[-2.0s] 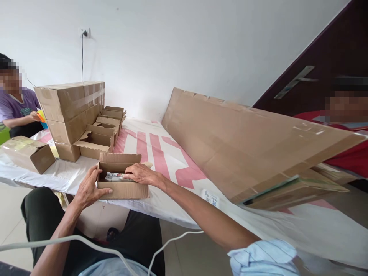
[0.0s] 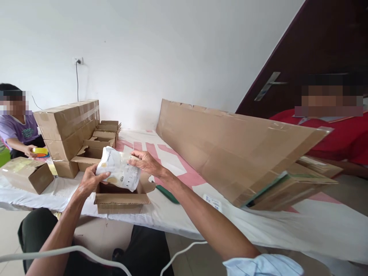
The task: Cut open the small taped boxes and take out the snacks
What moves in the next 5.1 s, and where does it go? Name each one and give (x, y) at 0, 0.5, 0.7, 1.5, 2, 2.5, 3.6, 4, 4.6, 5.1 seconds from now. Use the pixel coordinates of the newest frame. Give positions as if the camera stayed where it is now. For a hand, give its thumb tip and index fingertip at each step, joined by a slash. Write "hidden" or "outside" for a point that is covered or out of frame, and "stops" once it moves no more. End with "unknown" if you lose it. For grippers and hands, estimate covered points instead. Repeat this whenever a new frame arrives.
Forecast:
small open cardboard box: (120, 198) (120, 198) (120, 198) (120, 198) (120, 198) (120, 198) (120, 198) (120, 198) (127, 194) (132, 195)
white Super Meal snack pouches: (119, 169) (117, 164) (119, 172) (119, 165) (117, 153) (116, 155) (116, 157) (120, 157) (145, 148) (135, 146)
left hand: (112, 173)/(110, 168) (107, 170)/(106, 166) (108, 170)/(108, 164) (109, 174)/(108, 161) (111, 162)/(107, 151) (111, 162)/(108, 152) (111, 164)/(109, 155) (112, 164)/(110, 151) (122, 213)/(114, 209) (123, 167)/(116, 154)
right hand: (125, 162)/(127, 161) (139, 152)/(125, 161) (135, 162)/(127, 164) (136, 166)/(132, 155) (127, 161)/(128, 153) (125, 162)/(125, 156) (124, 163)/(125, 157) (128, 162)/(126, 160) (153, 152)/(149, 150) (145, 150)/(141, 149)

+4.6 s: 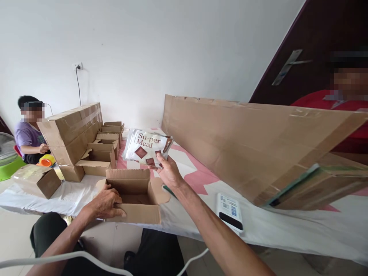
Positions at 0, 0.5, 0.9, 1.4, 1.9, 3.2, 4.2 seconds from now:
white Super Meal snack pouches: (147, 149) (138, 148) (123, 144) (86, 162) (102, 173) (113, 152) hidden
green utility knife: (168, 190) (168, 190) (168, 190) (168, 190) (176, 185) (170, 188) (171, 185)
left hand: (128, 217)/(120, 212) (126, 170)/(118, 156) (117, 154)/(111, 146) (83, 171)/(76, 166) (98, 180)/(95, 176) (111, 157)/(107, 155) unknown
right hand: (156, 153)/(153, 151) (147, 151)/(144, 150) (133, 149)/(128, 146) (144, 162)/(143, 160) (170, 184)/(168, 184) (179, 199)/(171, 188) (173, 195)/(169, 187)

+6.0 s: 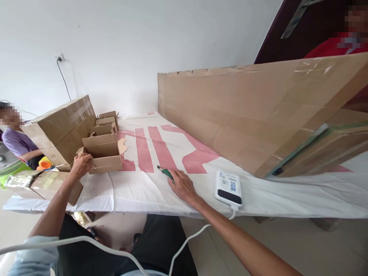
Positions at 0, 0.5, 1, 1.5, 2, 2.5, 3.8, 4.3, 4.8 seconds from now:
green utility knife: (167, 173) (167, 173) (167, 173) (169, 176) (169, 176) (169, 176) (169, 176) (170, 176) (147, 184)
small cardboard box with yellowish tape: (55, 187) (55, 187) (55, 187) (55, 187) (62, 191) (66, 190) (113, 187) (114, 187) (117, 187)
left hand: (91, 167)/(93, 162) (91, 160)/(92, 157) (91, 159)/(93, 154) (58, 176)/(56, 173) (68, 191)/(61, 187) (51, 182)/(46, 181) (91, 188)/(92, 184) (95, 185)/(96, 180) (99, 189)/(100, 181)
right hand: (170, 178)/(166, 171) (170, 177)/(166, 170) (170, 177)/(166, 171) (171, 180)/(167, 173) (172, 181)/(169, 174) (172, 181)/(169, 174) (172, 180)/(169, 175) (172, 179)/(173, 180) (141, 180)/(143, 183)

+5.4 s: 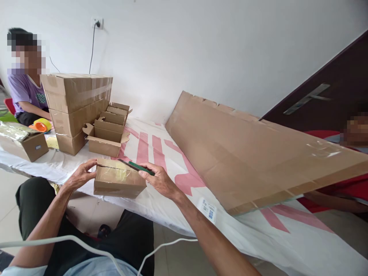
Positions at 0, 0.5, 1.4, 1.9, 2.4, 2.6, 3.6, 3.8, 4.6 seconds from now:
green utility knife: (140, 168) (121, 164) (118, 163) (139, 163) (165, 159) (167, 167) (172, 192) stops
small cardboard box with yellowish tape: (119, 179) (118, 181) (119, 180) (119, 179) (121, 178) (121, 177) (119, 171) (123, 173) (122, 176)
left hand: (102, 173)/(106, 165) (100, 175)/(104, 168) (101, 175)/(106, 167) (102, 173)/(107, 165) (104, 171)/(105, 159) (104, 170)/(105, 157) (110, 171)/(106, 153) (105, 161)/(103, 150) (107, 186)/(105, 161)
right hand: (139, 171)/(136, 169) (125, 166)/(120, 167) (122, 163)/(123, 168) (140, 165)/(142, 168) (165, 161)/(163, 163) (170, 172)/(165, 168) (134, 170)/(135, 159) (149, 168)/(148, 157) (148, 178)/(142, 175)

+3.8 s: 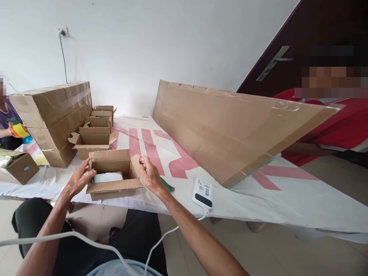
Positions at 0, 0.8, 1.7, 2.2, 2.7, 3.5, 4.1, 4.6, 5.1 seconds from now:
small cardboard box with yellowish tape: (114, 176) (114, 180) (115, 180) (115, 180) (115, 181) (120, 186) (118, 179) stops
pink and white soft pack: (108, 178) (108, 178) (106, 182) (105, 182) (106, 183) (109, 170) (105, 160) (107, 142) (110, 139)
left hand: (94, 170)/(92, 158) (101, 193)/(96, 169) (105, 194)/(95, 171) (105, 195)/(95, 171) (105, 196)/(95, 171) (105, 193)/(101, 169) (100, 160)/(93, 142) (104, 163)/(101, 139) (104, 147)/(104, 137)
right hand: (139, 165)/(137, 155) (140, 175)/(135, 173) (119, 185)/(117, 179) (116, 184)/(111, 181) (113, 187)/(105, 182) (121, 172)/(108, 156) (114, 155)/(109, 142) (122, 152)/(119, 137) (124, 141)/(119, 137)

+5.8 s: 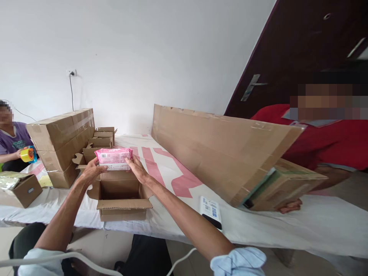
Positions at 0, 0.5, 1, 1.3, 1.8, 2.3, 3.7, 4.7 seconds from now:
pink and white soft pack: (114, 159) (114, 160) (114, 163) (114, 164) (114, 162) (114, 160) (115, 151) hidden
left hand: (109, 168)/(108, 157) (110, 169)/(109, 160) (111, 171)/(109, 162) (111, 172)/(109, 163) (109, 171)/(109, 161) (109, 169)/(109, 159) (103, 153)/(109, 149) unknown
right hand: (125, 157)/(122, 154) (125, 159)/(122, 159) (125, 161)/(120, 162) (124, 162)/(120, 162) (125, 161)/(121, 160) (127, 158)/(121, 157) (125, 159)/(125, 145) (133, 186)/(126, 178)

